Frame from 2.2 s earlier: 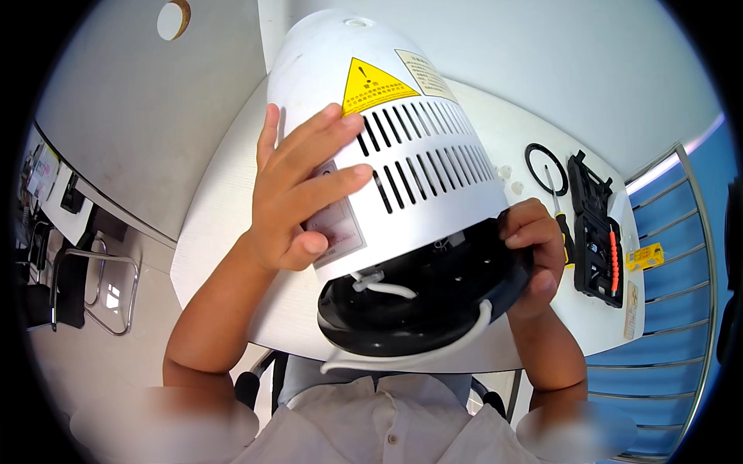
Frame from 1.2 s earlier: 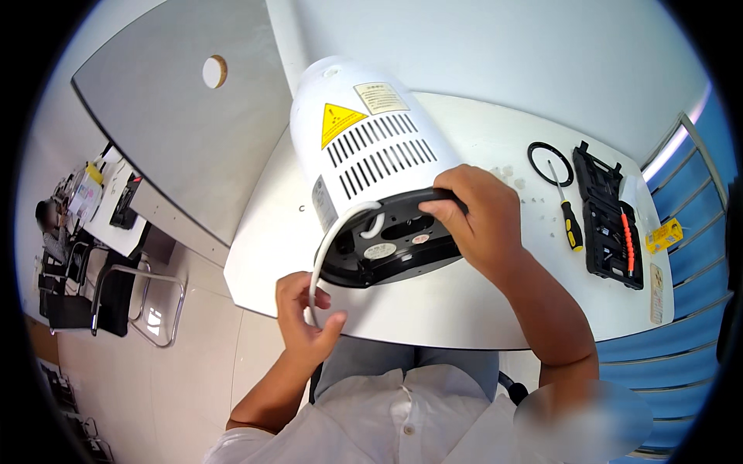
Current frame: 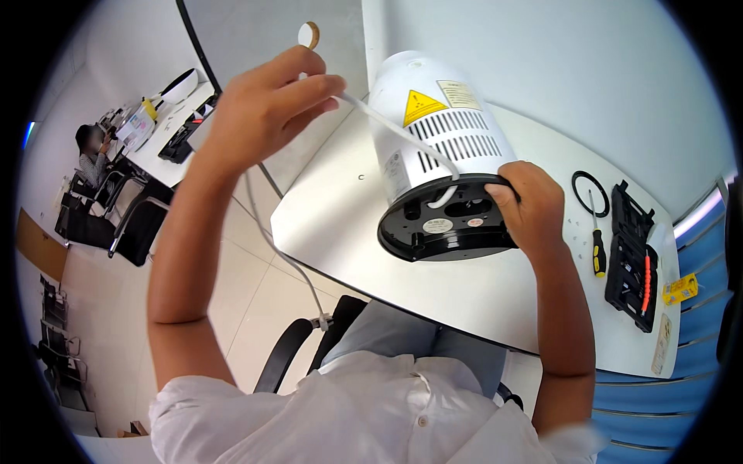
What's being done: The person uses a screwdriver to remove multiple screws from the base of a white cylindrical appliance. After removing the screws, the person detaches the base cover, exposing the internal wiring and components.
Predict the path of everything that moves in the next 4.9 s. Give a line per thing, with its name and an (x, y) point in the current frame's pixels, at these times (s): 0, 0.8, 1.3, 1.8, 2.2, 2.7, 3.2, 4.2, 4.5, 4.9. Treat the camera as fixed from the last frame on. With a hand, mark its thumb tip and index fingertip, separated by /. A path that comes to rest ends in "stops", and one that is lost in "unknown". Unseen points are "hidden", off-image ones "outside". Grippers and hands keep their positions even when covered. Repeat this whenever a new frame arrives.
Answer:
white cylindrical appliance body: (439, 128) (440, 123) (449, 123) (454, 117) (452, 118) (444, 122) (436, 128) (437, 107) (439, 103) (458, 107)
black round base cover: (447, 220) (438, 219) (439, 219) (438, 213) (440, 216) (435, 219) (457, 228) (443, 193) (435, 188) (436, 185)
white power cord: (313, 84) (380, 70) (390, 72) (382, 143) (400, 132) (377, 150) (338, 191) stops
left hand: (320, 95)/(337, 83) (371, 95)/(382, 75) (386, 109)/(394, 94) (381, 155)/(402, 140) (389, 139)/(421, 133) (386, 161)/(414, 158) (370, 153)/(359, 153) (401, 62)/(414, 83) (374, 45)/(386, 55) (392, 64)/(404, 54)
right hand: (482, 185)/(501, 183) (467, 186)/(491, 182) (465, 185)/(493, 183) (470, 175)/(494, 177) (468, 181)/(492, 180) (465, 194)/(493, 187) (538, 192)/(519, 175) (517, 143)/(481, 138) (516, 141)/(483, 132) (532, 157)/(511, 147)

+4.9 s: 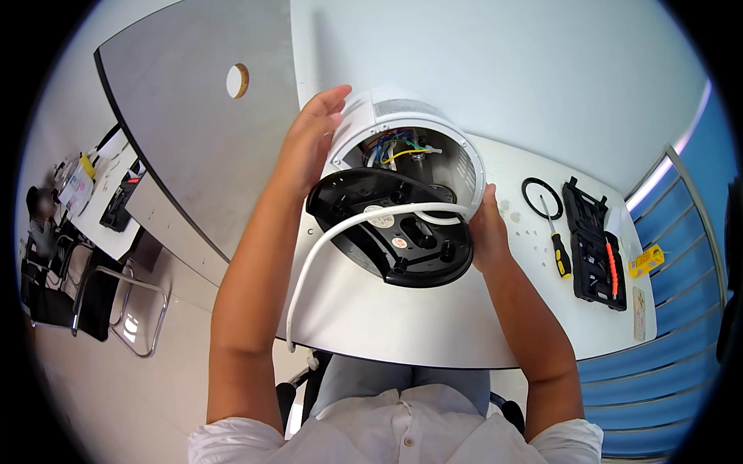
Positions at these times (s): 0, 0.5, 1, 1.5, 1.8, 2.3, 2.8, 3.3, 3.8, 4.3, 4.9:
white cylindrical appliance body: (406, 145) (397, 152) (385, 164) (381, 163) (372, 161) (353, 161) (345, 157) (390, 172) (384, 173) (432, 162) (423, 163)
black round base cover: (391, 229) (397, 252) (374, 263) (341, 266) (347, 274) (336, 261) (322, 229) (298, 246) (289, 239) (351, 208) (343, 221)
left hand: (335, 108)/(344, 92) (353, 221)/(354, 180) (308, 225)/(319, 219) (275, 210)/(278, 221) (282, 228)/(287, 214) (178, 409)/(195, 352) (393, 259)/(304, 225) (297, 287)/(278, 215) (279, 281)/(269, 203) (369, 266)/(356, 193) (360, 278)/(336, 214)
right hand: (486, 184)/(462, 174) (442, 192)/(452, 166) (431, 173)/(446, 155) (420, 188)/(440, 147) (420, 186)/(434, 150) (404, 165)/(412, 153) (397, 133)/(405, 103) (451, 160)/(463, 135) (446, 168)/(457, 139) (481, 195)/(493, 162) (455, 223)/(482, 185)

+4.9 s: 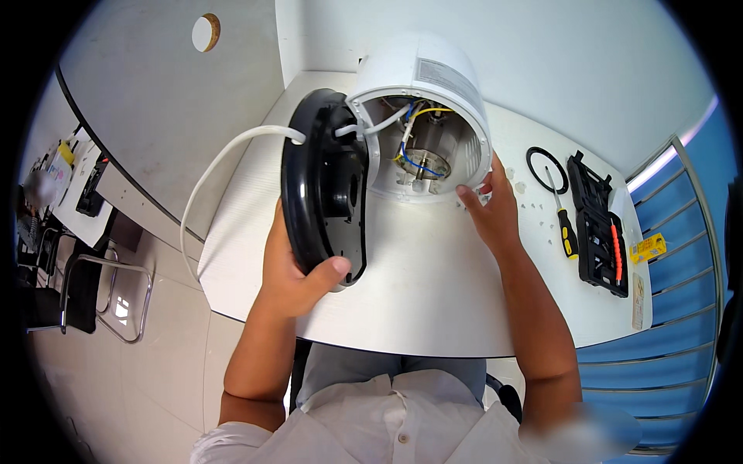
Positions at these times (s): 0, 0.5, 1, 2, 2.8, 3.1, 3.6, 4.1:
white cylindrical appliance body: (420, 122) (416, 120) (416, 106) (411, 112) (407, 116) (420, 111) (404, 110) (381, 110)
black round base cover: (325, 188) (326, 200) (323, 187) (367, 284) (410, 299) stops
left hand: (346, 260)/(316, 179) (354, 261)/(321, 184) (321, 216)/(286, 147) (259, 345)/(283, 269) (292, 136)/(312, 37) (382, 193)/(391, 77) (337, 165)/(321, 78) (319, 150)/(310, 94)
right hand: (456, 191)/(487, 150) (452, 190)/(469, 163) (476, 124)/(487, 106) (487, 93)/(495, 78) (468, 98)/(492, 95) (482, 94)/(512, 87) (480, 94)/(477, 59) (480, 96)/(482, 80)

